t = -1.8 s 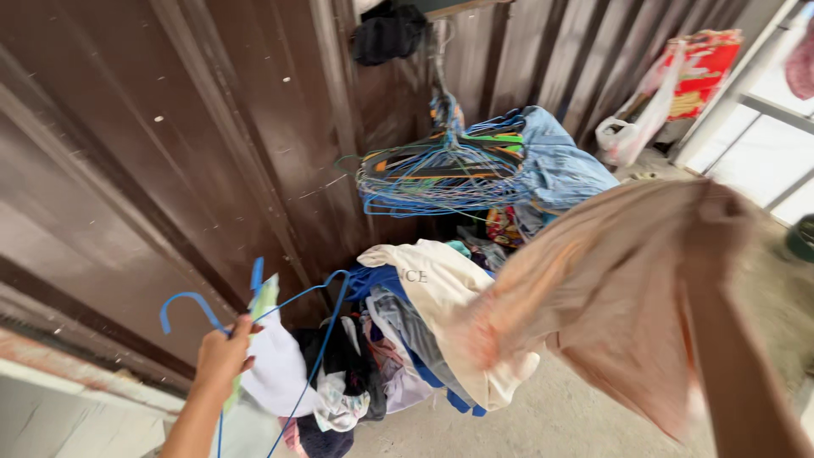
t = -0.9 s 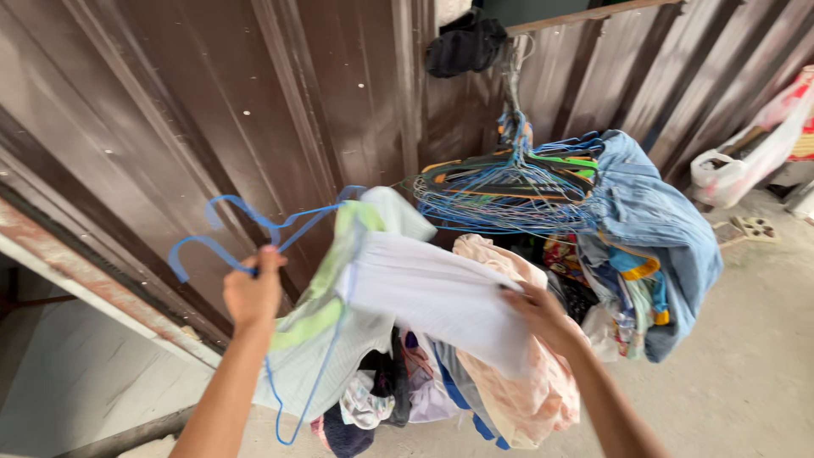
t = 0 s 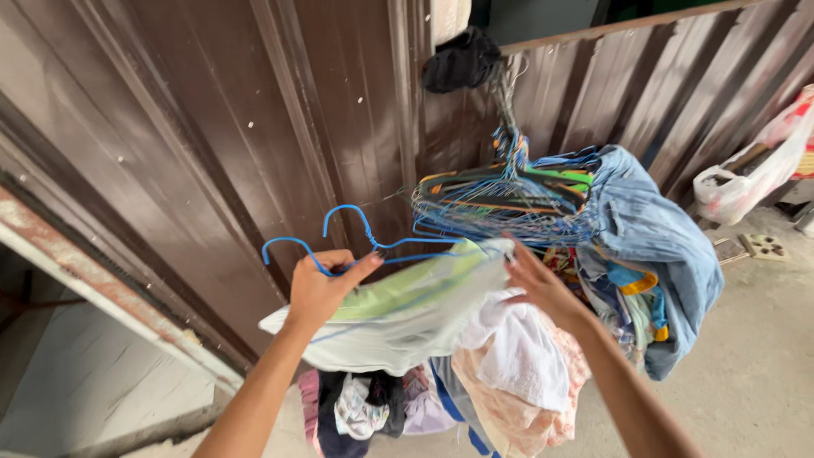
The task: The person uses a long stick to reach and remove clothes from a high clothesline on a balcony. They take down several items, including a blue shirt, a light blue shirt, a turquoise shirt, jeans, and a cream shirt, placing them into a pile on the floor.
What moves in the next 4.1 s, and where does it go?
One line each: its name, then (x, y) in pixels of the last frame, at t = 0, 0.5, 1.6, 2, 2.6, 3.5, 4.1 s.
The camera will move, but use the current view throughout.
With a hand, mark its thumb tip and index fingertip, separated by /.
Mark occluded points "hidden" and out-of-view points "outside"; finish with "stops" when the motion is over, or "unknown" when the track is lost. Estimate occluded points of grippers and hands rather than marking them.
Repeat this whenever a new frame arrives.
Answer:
pale green underwear with lime waistband: (392, 312) (486, 331) (699, 230) (665, 214) (665, 214) (663, 222) (665, 196)
pair of blue wire hangers: (369, 267) (371, 240) (513, 283) (508, 264) (498, 211) (487, 213) (487, 213)
left hand: (378, 257)/(350, 284) (337, 208)/(353, 228) (553, 250)/(544, 257) (565, 243)/(547, 232) (501, 170)/(503, 156) (636, 193)/(634, 173) (640, 192)/(615, 132)
right hand: (514, 270)/(512, 243) (613, 264)/(602, 266) (678, 170)/(678, 153) (550, 204)/(539, 222) (506, 178)/(519, 179) (626, 267)/(629, 250) (678, 122)/(669, 134)

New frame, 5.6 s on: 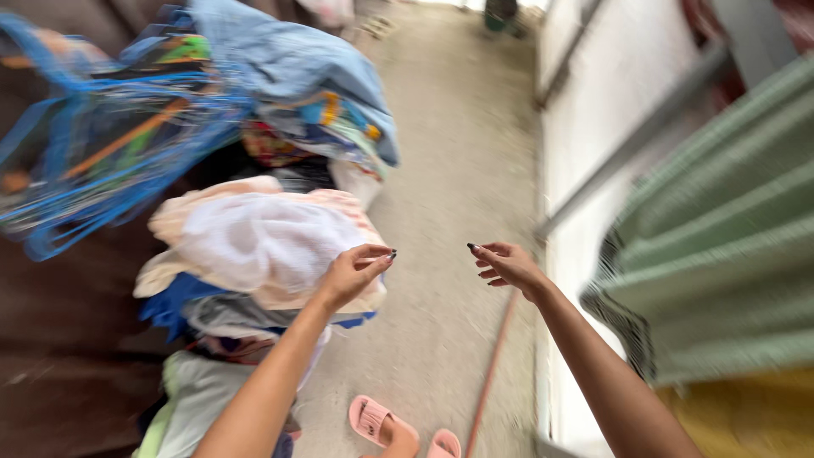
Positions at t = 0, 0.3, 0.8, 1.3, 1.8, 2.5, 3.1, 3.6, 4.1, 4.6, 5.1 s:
long brown stick: (490, 375) (490, 375) (490, 375) (487, 363) (507, 303) (661, 134) outside outside outside hidden hidden
left hand: (390, 262)/(391, 253) (461, 298)/(449, 284) (457, 311)/(451, 303) (455, 322)/(449, 315) (462, 318)/(455, 311) (516, 202)/(505, 194) outside/(665, 12) outside outside outside unknown
right hand: (476, 249)/(480, 252) (516, 303)/(518, 307) (485, 344)/(488, 340) (480, 371)/(489, 380) (503, 308)/(502, 311) (640, 116)/(637, 121) outside outside outside outside outside

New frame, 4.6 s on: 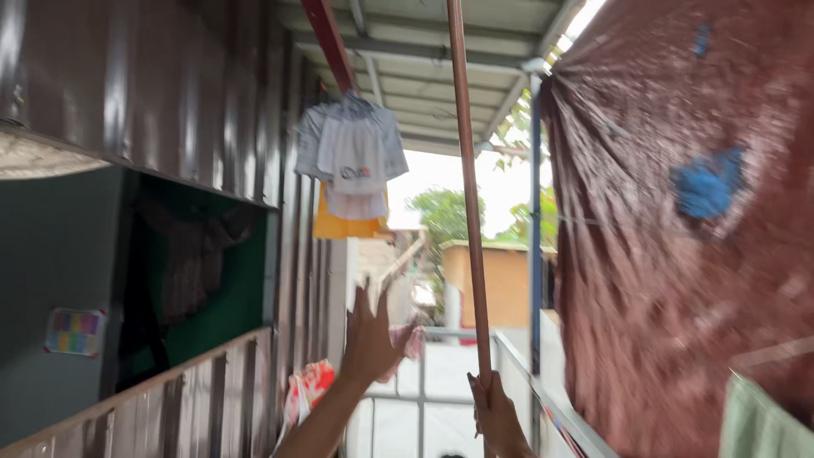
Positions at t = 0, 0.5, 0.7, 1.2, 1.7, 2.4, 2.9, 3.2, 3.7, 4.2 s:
long brown stick: (473, 229) (416, 224) (406, 232) (394, 221) (386, 210) (405, 190) (416, 231) (418, 269) (451, 314) (554, 389)
hangers with gray and white shorts: (354, 155) (354, 155) (354, 155) (354, 155) (354, 155) (398, 187) (409, 243) (403, 294) (407, 331) (453, 378)
left hand: (415, 331)/(384, 289) (344, 195)/(322, 167) (339, 191)/(321, 165) (346, 205)/(337, 187) (343, 209)/(336, 192) (335, 211)/(330, 195) (391, 210)/(388, 188) (398, 228)/(394, 202) (411, 254)/(407, 257) (468, 350)/(456, 356)
right hand: (474, 385)/(478, 391) (433, 303)/(441, 288) (421, 293)/(424, 282) (401, 264)/(404, 256) (393, 245)/(391, 245) (403, 238)/(408, 234) (416, 246)/(412, 253) (420, 285)/(416, 295) (458, 360)/(452, 373) (548, 404)/(546, 416)

